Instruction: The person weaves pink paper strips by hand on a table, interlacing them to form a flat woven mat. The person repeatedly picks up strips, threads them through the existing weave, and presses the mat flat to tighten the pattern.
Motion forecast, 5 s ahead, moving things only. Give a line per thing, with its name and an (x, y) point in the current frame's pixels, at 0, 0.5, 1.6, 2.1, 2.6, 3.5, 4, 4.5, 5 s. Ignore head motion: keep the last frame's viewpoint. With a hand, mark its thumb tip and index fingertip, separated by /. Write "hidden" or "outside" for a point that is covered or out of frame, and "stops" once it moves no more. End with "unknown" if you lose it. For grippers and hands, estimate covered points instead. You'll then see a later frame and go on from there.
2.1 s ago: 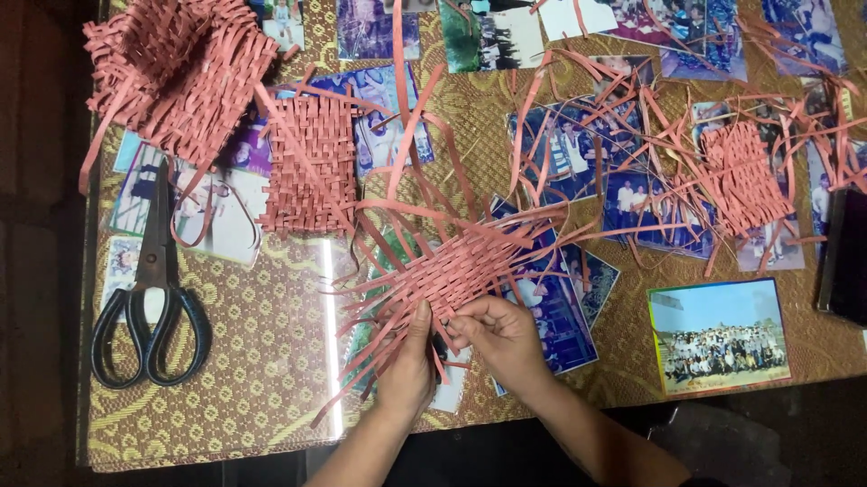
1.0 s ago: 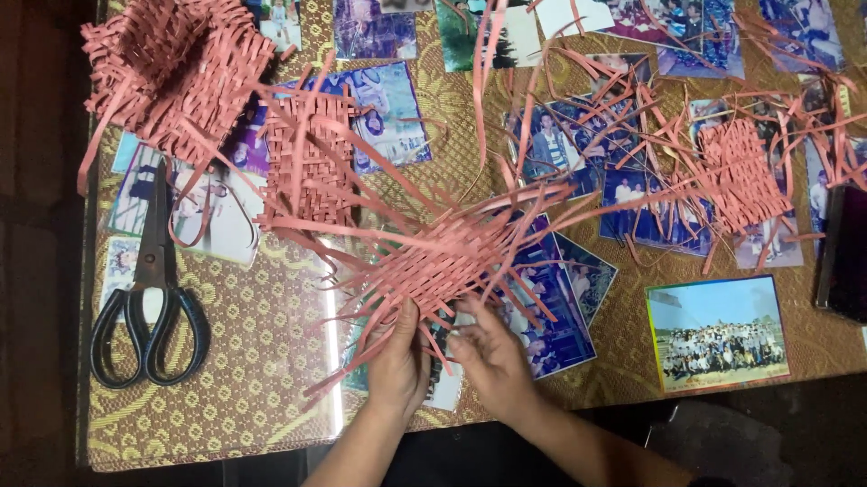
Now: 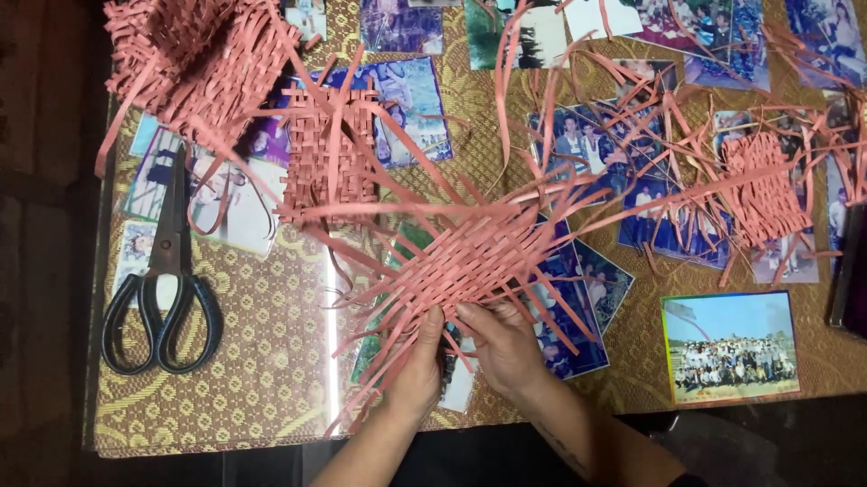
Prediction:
pink paper weave with long loose strips: (467, 258) (464, 263) (473, 263) (474, 282) (498, 226) (492, 225) (496, 229) (492, 231) (511, 226)
left hand: (436, 307)/(445, 277) (436, 307)/(457, 281) (452, 322)/(465, 298) (453, 329)/(467, 294) (475, 357)/(454, 314) (436, 328)/(435, 316) (476, 293)/(466, 280) (477, 290)/(460, 275) (461, 358)/(450, 348)
right hand: (462, 308)/(457, 306) (478, 325)/(475, 312) (472, 318)/(455, 308) (473, 333)/(455, 314) (503, 274)/(494, 263) (499, 270)/(493, 262) (488, 295)/(482, 276) (484, 301)/(478, 279) (514, 268)/(505, 252)

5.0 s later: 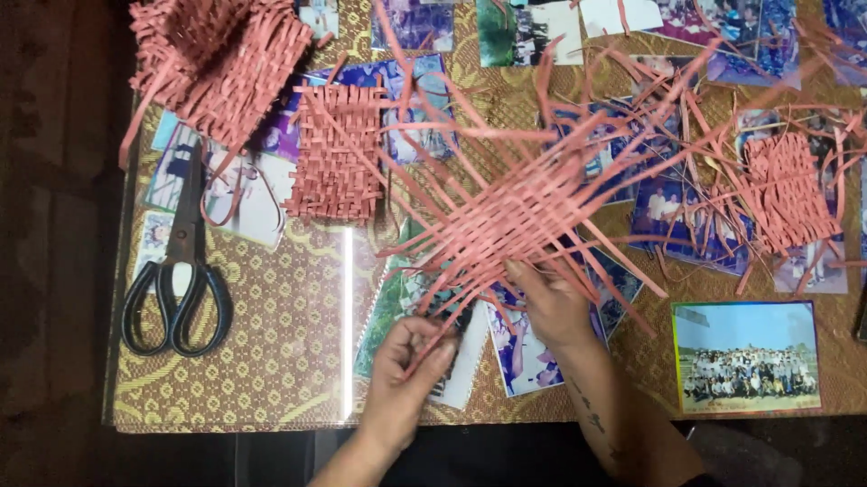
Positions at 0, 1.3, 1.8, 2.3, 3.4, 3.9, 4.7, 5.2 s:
pink paper weave with long loose strips: (509, 222) (517, 217) (518, 218) (518, 240) (511, 231) stops
left hand: (452, 351)/(443, 341) (526, 259)/(483, 256) (490, 267)/(491, 249) (491, 279)/(502, 248) (501, 263)/(487, 265) (490, 272)/(481, 263) (495, 281)/(487, 265) (495, 274)/(485, 257)
right hand: (513, 264)/(505, 248) (501, 265)/(501, 267) (509, 272)/(499, 263) (503, 303)/(493, 266) (511, 303)/(512, 320) (511, 297)/(510, 313) (512, 284)/(508, 302) (504, 288)/(502, 310)

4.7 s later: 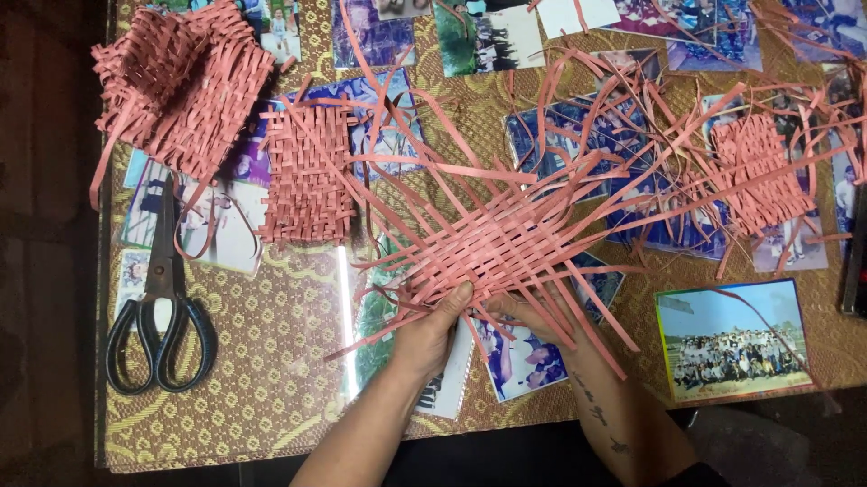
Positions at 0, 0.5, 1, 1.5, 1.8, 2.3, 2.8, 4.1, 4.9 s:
pink paper weave with long loose strips: (490, 246) (485, 244) (494, 254) (492, 252) (491, 254) (462, 238) (464, 244) (444, 234) (448, 231)
left hand: (473, 292)/(465, 276) (471, 286)/(461, 269) (469, 283)/(463, 295) (468, 295)/(428, 286) (473, 309)/(468, 277) (444, 284)/(449, 264) (465, 287)/(466, 268) (429, 283)/(433, 253) (439, 286)/(436, 259)
right hand: (493, 293)/(491, 310) (486, 297)/(487, 318) (488, 300)/(484, 317) (494, 319)/(477, 325) (501, 345)/(502, 303) (474, 350)/(471, 320) (464, 283)/(451, 266) (447, 310)/(451, 282) (453, 299)/(446, 270)

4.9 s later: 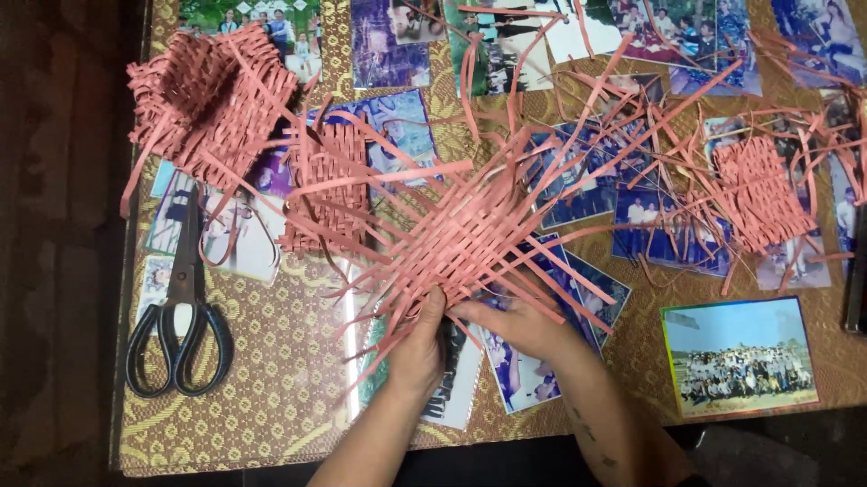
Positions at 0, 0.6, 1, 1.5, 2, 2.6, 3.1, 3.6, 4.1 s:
pink paper weave with long loose strips: (461, 239) (468, 242) (470, 247) (485, 255) (480, 283) (486, 274) (487, 276) (487, 271) (464, 248)
left hand: (452, 292)/(448, 266) (459, 295)/(462, 276) (471, 308)/(475, 281) (432, 292)/(439, 262) (424, 302)/(428, 275) (453, 313)/(451, 268) (447, 311)/(452, 277) (442, 305)/(442, 278) (425, 282)/(408, 262)
right hand: (465, 305)/(458, 278) (458, 304)/(453, 275) (455, 307)/(450, 281) (452, 306)/(445, 276) (442, 306)/(450, 321) (446, 312)/(444, 290) (458, 334)/(453, 304) (458, 312)/(469, 334) (461, 303)/(449, 278)

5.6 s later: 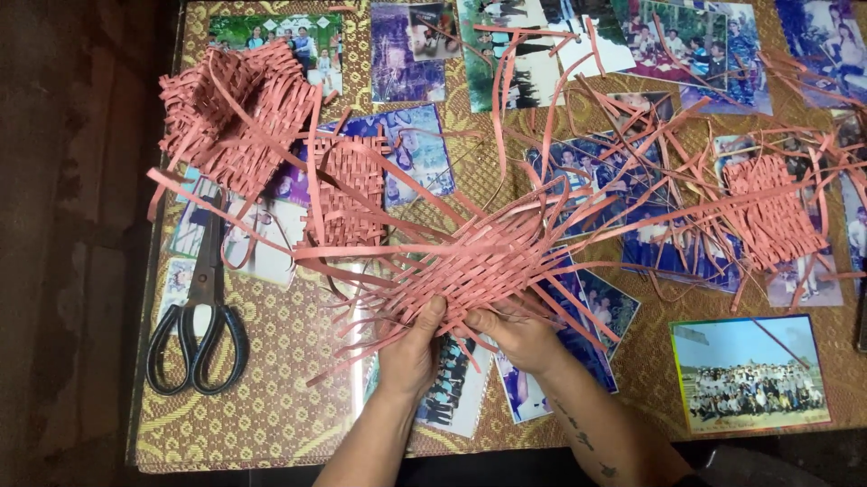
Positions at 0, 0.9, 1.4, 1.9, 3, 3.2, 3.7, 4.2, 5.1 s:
pink paper weave with long loose strips: (477, 264) (477, 266) (477, 266) (475, 265) (494, 314) (491, 309) (488, 314) (467, 318) (461, 311)
left hand: (443, 301)/(435, 286) (446, 316)/(432, 304) (456, 316)/(441, 303) (455, 288)/(413, 280) (473, 361)/(480, 330) (471, 349)/(475, 339) (469, 358)/(471, 346) (447, 383)/(444, 366) (359, 377)/(356, 372)
right hand: (472, 327)/(457, 305) (480, 317)/(464, 330) (464, 314)/(452, 320) (473, 382)/(472, 388) (484, 357)/(485, 321) (487, 345)/(481, 326) (480, 351)/(482, 334) (461, 355)/(459, 333) (488, 363)/(471, 317)

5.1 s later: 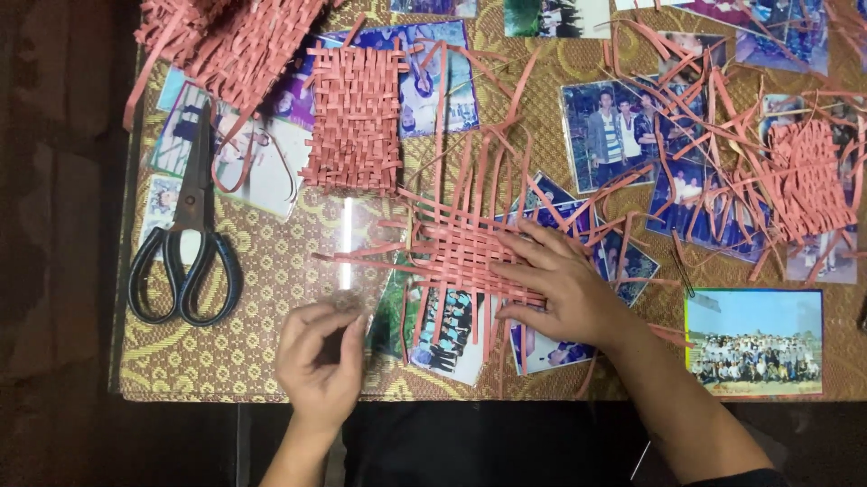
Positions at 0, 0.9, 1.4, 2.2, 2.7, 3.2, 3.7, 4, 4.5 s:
pink paper weave with long loose strips: (477, 260) (468, 244) (450, 259) (451, 264) (456, 248) (453, 239) (459, 245) (463, 248) (453, 247)
rectangular pink woven mat with trimmed edges: (355, 118) (362, 101) (402, 43) stops
left hand: (365, 322)/(362, 317) (477, 322)/(480, 292) (415, 313)/(420, 290) (452, 282)/(423, 256) (453, 273)/(423, 253) (448, 264)/(425, 250) (448, 263)/(430, 250) (458, 265)/(443, 241) (453, 267)/(435, 249)
right hand: (501, 317)/(488, 267) (512, 283)/(493, 256) (470, 358)/(465, 331) (458, 269)/(463, 239) (460, 258)/(468, 236) (466, 257)/(470, 232) (472, 248)/(488, 222) (469, 250)/(485, 233) (463, 244)/(470, 230)

